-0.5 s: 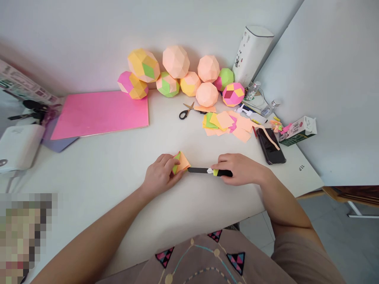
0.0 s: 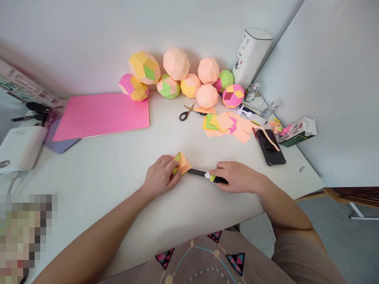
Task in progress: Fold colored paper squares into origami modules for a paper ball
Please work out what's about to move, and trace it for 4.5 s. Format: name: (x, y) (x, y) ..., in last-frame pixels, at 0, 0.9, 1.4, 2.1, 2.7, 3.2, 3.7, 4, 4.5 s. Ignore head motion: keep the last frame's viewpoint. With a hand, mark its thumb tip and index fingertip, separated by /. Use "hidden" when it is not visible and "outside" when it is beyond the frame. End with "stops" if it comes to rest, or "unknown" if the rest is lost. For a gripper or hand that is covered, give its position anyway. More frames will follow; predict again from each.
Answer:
black knife with green collar: (208, 176) (204, 177) (204, 176) (202, 171) (197, 165) (197, 160) (212, 158) (213, 164) (207, 165)
left hand: (178, 169)/(178, 169) (183, 172)/(179, 171) (182, 171)/(179, 172) (181, 171)/(178, 173) (182, 171)/(179, 172) (183, 171)/(178, 173) (182, 169)/(179, 165) (179, 166)/(180, 161) (177, 167)/(180, 162)
right hand: (219, 183)/(209, 176) (214, 185)/(207, 178) (213, 184)/(207, 176) (209, 178)/(203, 168) (204, 172)/(199, 163) (203, 168)/(198, 159) (225, 161)/(212, 157) (227, 165)/(212, 163) (221, 167)/(207, 164)

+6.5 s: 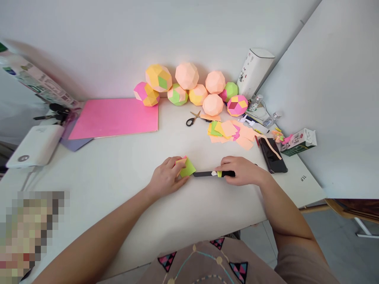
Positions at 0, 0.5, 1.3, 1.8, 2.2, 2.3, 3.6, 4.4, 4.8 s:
black knife with green collar: (214, 174) (214, 176) (212, 176) (212, 177) (210, 179) (210, 180) (203, 171) (201, 166) (209, 164)
right hand: (228, 175)/(213, 172) (229, 177)/(214, 175) (226, 178)/(212, 175) (225, 182)/(213, 177) (222, 186)/(214, 181) (220, 187)/(212, 181) (211, 178)/(205, 169) (207, 172)/(201, 163) (219, 169)/(210, 162)

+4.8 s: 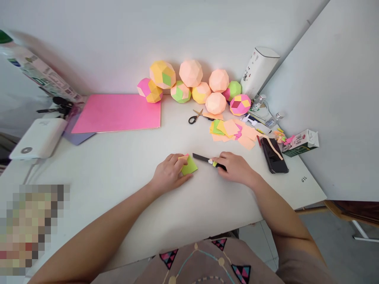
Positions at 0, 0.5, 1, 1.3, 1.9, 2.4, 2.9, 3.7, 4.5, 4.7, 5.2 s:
black knife with green collar: (210, 162) (217, 172) (216, 170) (216, 171) (216, 173) (214, 173) (209, 176) (208, 173) (202, 166) (202, 165) (205, 156)
left hand: (191, 173)/(187, 164) (185, 168)/(185, 166) (189, 173)/(188, 163) (188, 171)/(188, 164) (188, 171)/(187, 165) (188, 171)/(186, 165) (184, 170)/(186, 165) (185, 170)/(186, 166) (185, 170)/(187, 163) (185, 170)/(187, 163) (189, 173)/(187, 152)
right hand: (220, 167)/(212, 160) (232, 173)/(217, 172) (230, 172)/(214, 170) (230, 173)/(215, 171) (230, 175)/(215, 172) (227, 177)/(214, 172) (219, 182)/(211, 177) (216, 180)/(209, 173) (210, 173)/(205, 165) (210, 172)/(205, 164) (213, 164)/(207, 156)

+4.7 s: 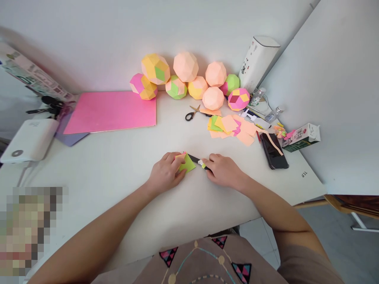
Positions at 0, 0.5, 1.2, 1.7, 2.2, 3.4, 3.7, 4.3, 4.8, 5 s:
black knife with green collar: (200, 163) (203, 153) (209, 154) (210, 153) (211, 152) (210, 154) (211, 155) (212, 170) stops
left hand: (182, 168)/(184, 162) (186, 172)/(183, 150) (183, 171)/(183, 173) (183, 169)/(183, 173) (186, 170)/(183, 172) (188, 172)/(186, 166) (187, 171)/(187, 161) (184, 171)/(187, 158) (184, 168)/(187, 163) (184, 168)/(187, 163)
right hand: (208, 169)/(203, 161) (211, 162)/(205, 153) (217, 160)/(211, 152) (218, 159)/(211, 151) (218, 159)/(211, 151) (218, 160)/(211, 152) (220, 161)/(210, 154) (226, 171)/(211, 170) stops

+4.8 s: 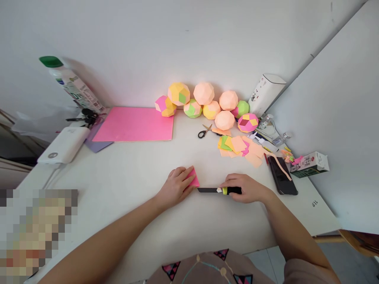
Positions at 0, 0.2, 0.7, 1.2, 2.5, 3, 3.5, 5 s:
black knife with green collar: (220, 190) (219, 190) (217, 192) (215, 196) (212, 193) (210, 188) stops
left hand: (193, 184)/(197, 179) (194, 184)/(196, 180) (194, 187)/(197, 178) (192, 183)/(199, 178) (198, 216)/(199, 176) (199, 215)/(199, 176) unknown
right hand: (233, 193)/(219, 188) (232, 193)/(218, 188) (229, 197)/(217, 191) (225, 206)/(216, 195) (221, 202)/(214, 191) (218, 197)/(212, 187) (216, 193)/(211, 182) (218, 194)/(211, 184)

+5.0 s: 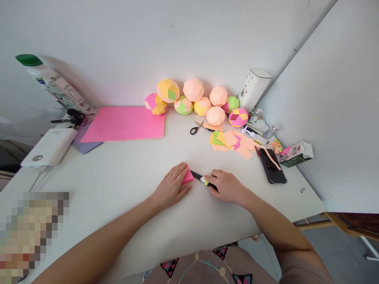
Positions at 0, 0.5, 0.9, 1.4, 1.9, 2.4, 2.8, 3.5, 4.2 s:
black knife with green collar: (204, 180) (203, 180) (203, 180) (213, 184) (213, 184) (212, 185) (212, 184) (211, 185) (206, 188)
single pink paper square: hidden (163, 158) (151, 159) stops
left hand: (190, 185)/(191, 166) (161, 161)/(167, 149) (188, 183)/(190, 167) (186, 182)/(188, 171) (187, 182)/(189, 169) (186, 182)/(188, 169) (186, 182)/(189, 169) (186, 181)/(190, 171) (186, 180)/(189, 177)
right hand: (211, 187)/(204, 178) (211, 187)/(204, 178) (213, 186)/(205, 178) (226, 187)/(211, 184) (226, 187)/(212, 185) (226, 187)/(211, 185) (225, 187)/(211, 185) (223, 190)/(211, 184) (215, 195)/(208, 187)

